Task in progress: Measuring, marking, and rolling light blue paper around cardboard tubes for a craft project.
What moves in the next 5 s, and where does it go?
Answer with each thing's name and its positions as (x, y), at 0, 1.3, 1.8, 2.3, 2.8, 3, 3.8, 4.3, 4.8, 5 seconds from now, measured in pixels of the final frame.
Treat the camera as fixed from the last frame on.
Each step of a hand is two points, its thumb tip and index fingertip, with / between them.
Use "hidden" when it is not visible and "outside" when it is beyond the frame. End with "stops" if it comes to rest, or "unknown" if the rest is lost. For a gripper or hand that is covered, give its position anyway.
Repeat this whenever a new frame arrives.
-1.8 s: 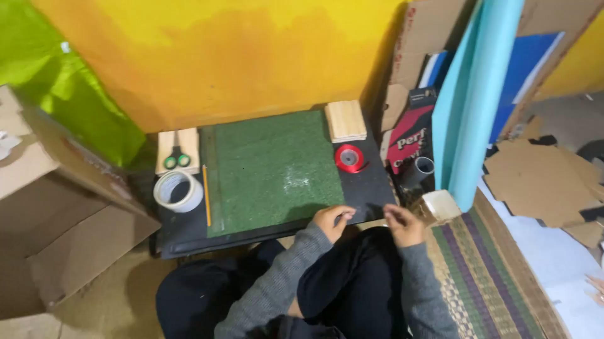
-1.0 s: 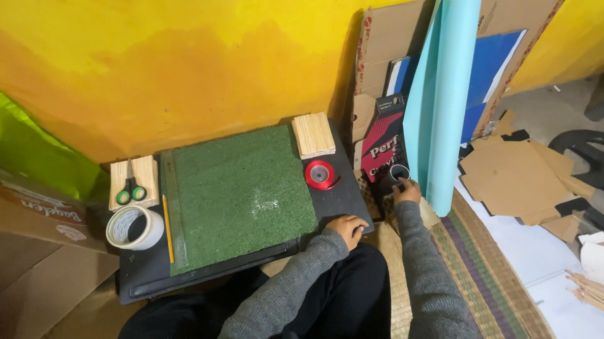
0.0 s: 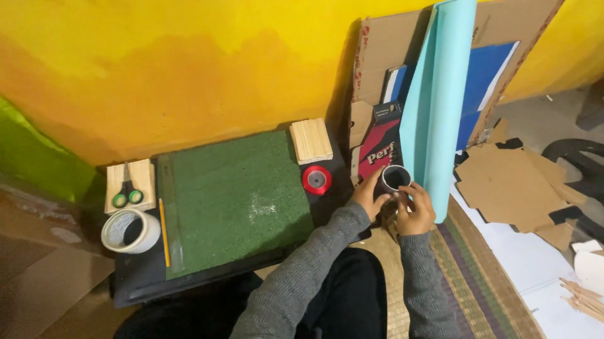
gray tube: (391, 185) (215, 232) (224, 224) (223, 223) stops
light blue paper roll: (440, 111) (440, 111) (440, 111) (440, 111) (440, 111) (438, 110) (431, 107) (427, 100) (434, 82) (462, 71)
left hand: (389, 196)/(384, 165) (251, 221)/(223, 202) (251, 223)/(224, 204) (251, 223)/(223, 205) (258, 231)/(227, 221) (289, 236)/(257, 233) (395, 172)/(375, 158) (402, 162)/(386, 153) (413, 156)/(407, 151) (418, 144)/(413, 140)
right hand: (400, 192)/(403, 187) (249, 219)/(253, 198) (251, 222)/(257, 199) (252, 222)/(256, 198) (266, 220)/(272, 195) (316, 199)/(332, 177) (422, 176)/(455, 160) (416, 174)/(448, 157) (436, 175)/(463, 156) (452, 165)/(487, 145)

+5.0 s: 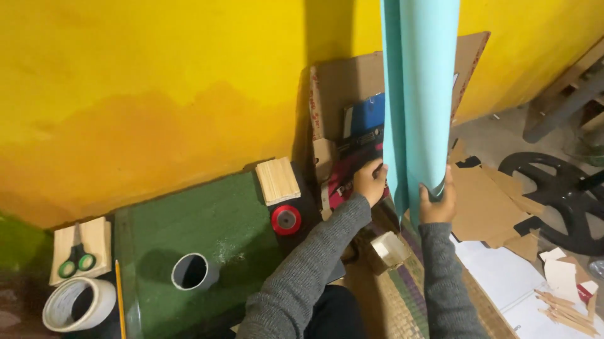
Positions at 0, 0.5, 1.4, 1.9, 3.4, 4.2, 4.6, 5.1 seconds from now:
gray tube: (195, 272) (195, 272) (195, 272) (195, 272) (317, 221) stops
light blue paper roll: (419, 99) (411, 133) outside outside (188, 331) (181, 330) (123, 323) (60, 298)
left hand: (387, 166)/(382, 162) (339, 162)/(339, 145) (159, 310)/(76, 290) (135, 317)/(59, 302) (232, 285)/(187, 267) (217, 305)/(187, 283) (172, 318)/(131, 304) (191, 301)/(129, 292)
right hand: (421, 183)/(450, 163) (413, 190)/(453, 140) (212, 310)/(207, 252) (205, 262)/(222, 208) (308, 221)/(338, 196) (249, 336)/(261, 272) (243, 287)/(229, 231) (213, 245)/(181, 198)

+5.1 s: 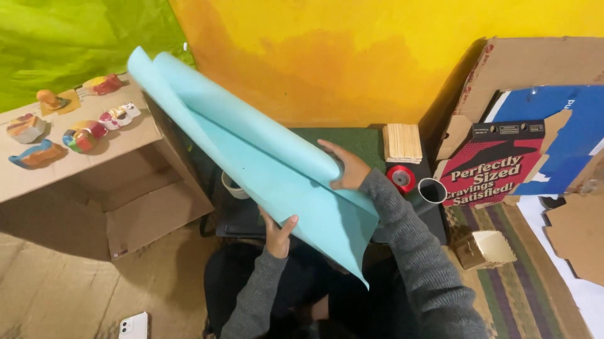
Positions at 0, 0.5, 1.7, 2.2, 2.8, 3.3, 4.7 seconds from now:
gray tube: (426, 196) (426, 196) (426, 196) (426, 196) (426, 196) (426, 196) (389, 165)
light blue paper roll: (264, 158) (278, 156) (294, 155) (291, 155) (291, 156) (289, 152) (291, 157)
left hand: (300, 218)/(261, 195) (314, 209)/(286, 184) (299, 193)/(269, 194) (291, 206)/(265, 193) (304, 194)/(309, 191) (323, 163)/(329, 141) (328, 169)/(331, 143)
right hand: (328, 185)/(318, 141) (333, 163)/(315, 131) (340, 157)/(331, 131) (338, 145)/(332, 136) (345, 149)/(335, 141) (350, 155)/(344, 142) (375, 175)/(413, 151)

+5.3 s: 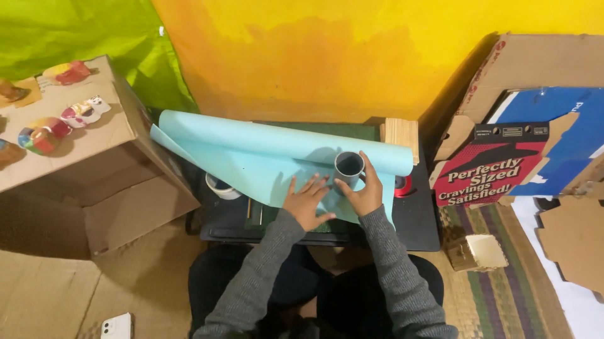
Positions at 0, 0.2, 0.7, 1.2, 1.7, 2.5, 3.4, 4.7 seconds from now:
gray tube: (348, 169) (341, 169) (340, 191) (346, 206) (349, 207) (355, 215) (366, 214) (364, 217)
left hand: (335, 214)/(329, 187) (318, 221)/(327, 206) (323, 219)/(324, 209) (323, 218)/(321, 209) (332, 229)/(335, 192) (341, 221)/(346, 202) (341, 230)/(350, 201) (345, 226)/(342, 199)
right hand: (336, 180)/(363, 150) (334, 182)/(351, 147) (342, 204)/(331, 172) (347, 219)/(338, 185) (347, 218)/(344, 192) (357, 226)/(350, 200) (408, 143)/(422, 134) (424, 136)/(427, 135)

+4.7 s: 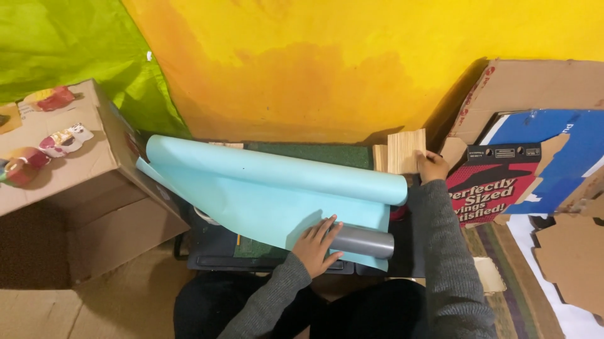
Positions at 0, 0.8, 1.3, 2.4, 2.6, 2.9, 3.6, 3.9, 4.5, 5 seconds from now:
bundle of wooden craft sticks: (407, 152) (377, 196) (326, 243) (320, 244) (323, 251) (323, 253) (319, 250) (325, 245) (320, 242) (318, 245)
left hand: (342, 250)/(339, 221) (342, 245)/(336, 215) (320, 239)/(316, 225) (326, 220)/(317, 214) (327, 222)/(320, 207) (338, 220)/(334, 215) (332, 215)/(327, 210) (325, 211)/(321, 207) (325, 239)/(318, 215) (320, 238)/(317, 215)
right hand: (421, 155)/(424, 153) (398, 196)/(400, 190) (342, 246)/(348, 236) (337, 242)/(340, 237) (338, 244)/(342, 238) (337, 245)/(340, 239) (337, 245)/(341, 239) (341, 248)/(343, 241) (352, 245)/(353, 239) (351, 251)/(347, 240)

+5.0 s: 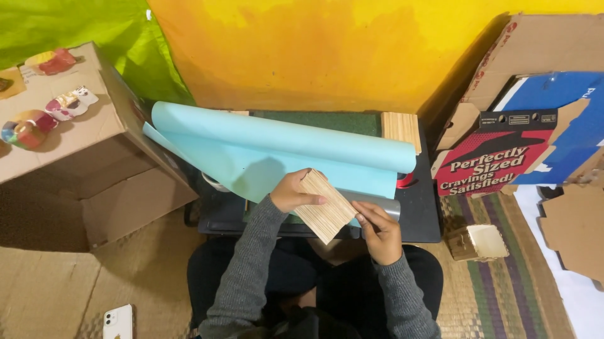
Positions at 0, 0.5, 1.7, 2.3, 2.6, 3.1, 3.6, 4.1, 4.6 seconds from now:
single wooden craft stick: hidden hidden hidden (339, 206) (338, 205) (340, 208) (343, 211) (347, 214) (352, 218)
left hand: (326, 202)/(323, 181) (329, 206)/(329, 174) (324, 204)/(324, 172) (320, 180)/(321, 184) (317, 179)/(318, 183) (317, 178)/(318, 184) (312, 177)/(314, 183) stops
right hand: (357, 214)/(354, 203) (366, 211)/(359, 210) (360, 217)/(366, 215) (358, 220)/(357, 222) (358, 221)/(357, 228) (363, 224)/(361, 235) (365, 228)/(365, 241) (369, 237)/(374, 245) (375, 240)/(378, 249)

